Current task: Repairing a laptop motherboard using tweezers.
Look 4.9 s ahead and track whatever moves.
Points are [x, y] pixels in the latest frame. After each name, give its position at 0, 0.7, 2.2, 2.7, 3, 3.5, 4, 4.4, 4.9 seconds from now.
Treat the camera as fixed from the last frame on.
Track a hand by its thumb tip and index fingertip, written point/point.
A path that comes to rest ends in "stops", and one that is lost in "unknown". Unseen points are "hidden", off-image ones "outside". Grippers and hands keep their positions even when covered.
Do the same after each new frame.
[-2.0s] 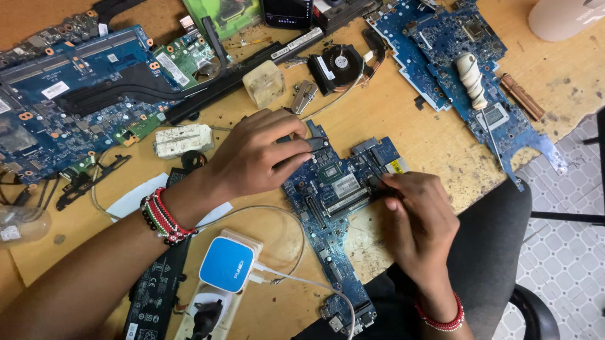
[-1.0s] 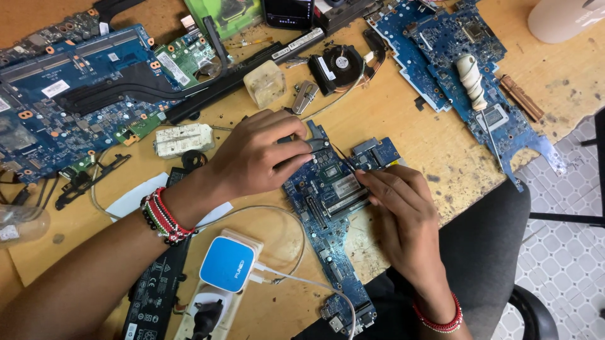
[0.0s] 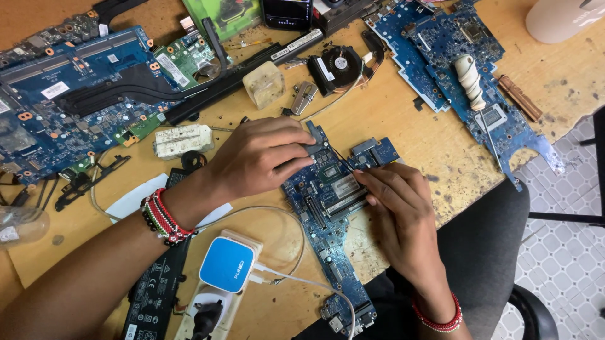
left hand: [317, 156]/[311, 153] [315, 151]/[313, 150] [309, 143]/[313, 139] [304, 138]/[307, 137] [307, 137]/[307, 140] [311, 147]/[309, 145] stops

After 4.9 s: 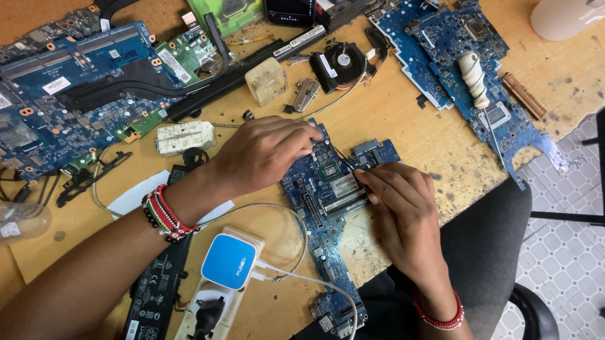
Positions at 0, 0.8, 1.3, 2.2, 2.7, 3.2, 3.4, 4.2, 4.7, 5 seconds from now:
black metal tweezers: [354, 171] [355, 171] [355, 171] [359, 169] [363, 170] [379, 172] stops
left hand: [313, 143]/[312, 144] [312, 143]/[314, 141] [313, 144]/[308, 144] [312, 142]/[309, 141] [312, 142]/[312, 144] [311, 142]/[310, 145] [312, 141]/[311, 143] [307, 134]/[307, 141] [294, 123]/[301, 131] [290, 124]/[302, 131]
right hand: [374, 194]/[358, 173] [373, 195]/[359, 173] [373, 195]/[358, 173] [376, 196]/[362, 171] [380, 194]/[366, 173] [394, 196]/[381, 182] stops

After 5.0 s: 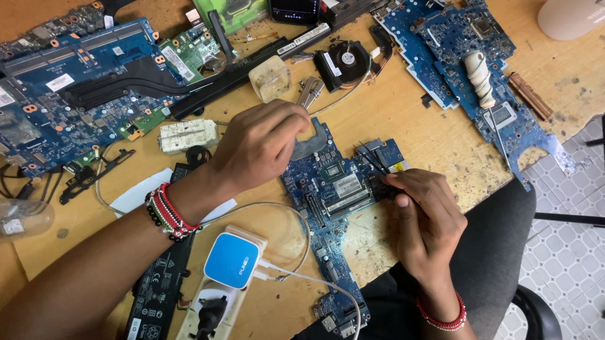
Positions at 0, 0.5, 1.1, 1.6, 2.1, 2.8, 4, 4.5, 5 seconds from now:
left hand: [293, 122]/[305, 130] [293, 124]/[305, 129] [298, 131]/[303, 135] [294, 136]/[299, 142] [287, 139]/[296, 145] [291, 135]/[298, 148] [295, 123]/[311, 127] [299, 122]/[312, 121] [302, 125]/[311, 118]

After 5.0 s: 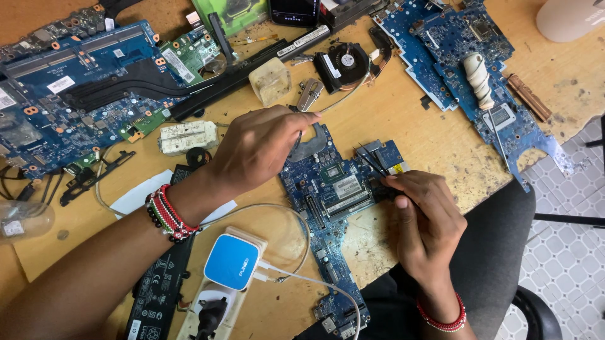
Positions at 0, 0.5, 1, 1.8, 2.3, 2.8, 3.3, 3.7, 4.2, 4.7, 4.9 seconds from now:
short thin wire with small connector: [300, 128] [301, 130] [301, 131] [300, 131] [300, 131] [300, 131] [300, 131] [300, 131] [301, 131] [304, 139] [305, 141]
left hand: [302, 125]/[311, 118] [304, 126]/[312, 119] [302, 123]/[304, 129] [301, 123]/[298, 135] [306, 125]/[300, 133] [309, 123]/[305, 127] [306, 123]/[304, 127] [299, 121]/[306, 124] [299, 122]/[298, 136] [303, 127]/[300, 139] [302, 131]/[308, 136]

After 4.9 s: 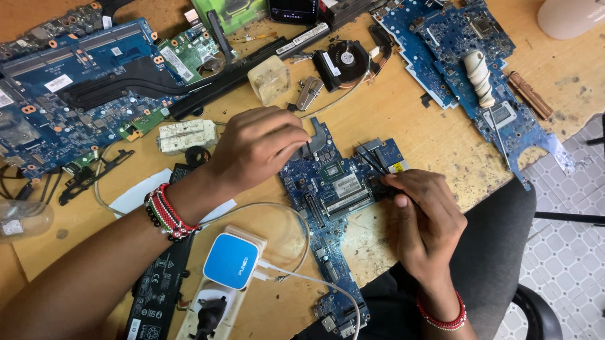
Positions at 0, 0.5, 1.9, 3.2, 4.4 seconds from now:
short thin wire with small connector: [304, 141] [306, 141] [303, 141] [309, 136] [308, 126]
left hand: [302, 131]/[308, 136] [304, 129]/[310, 134] [313, 141]/[311, 144] [307, 131]/[321, 128] [308, 133]/[315, 136]

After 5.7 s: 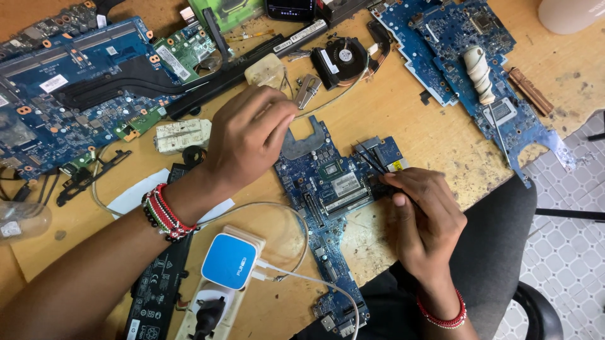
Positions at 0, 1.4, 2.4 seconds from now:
black metal tweezers: [385, 173] [384, 173] [468, 165]
short thin wire with small connector: [288, 93] [291, 107] [318, 110]
left hand: [289, 107]/[294, 111] [289, 116]/[293, 117] [308, 131]/[317, 122]
right hand: [399, 193]/[386, 184] [400, 194]/[386, 184] [465, 201]/[481, 191]

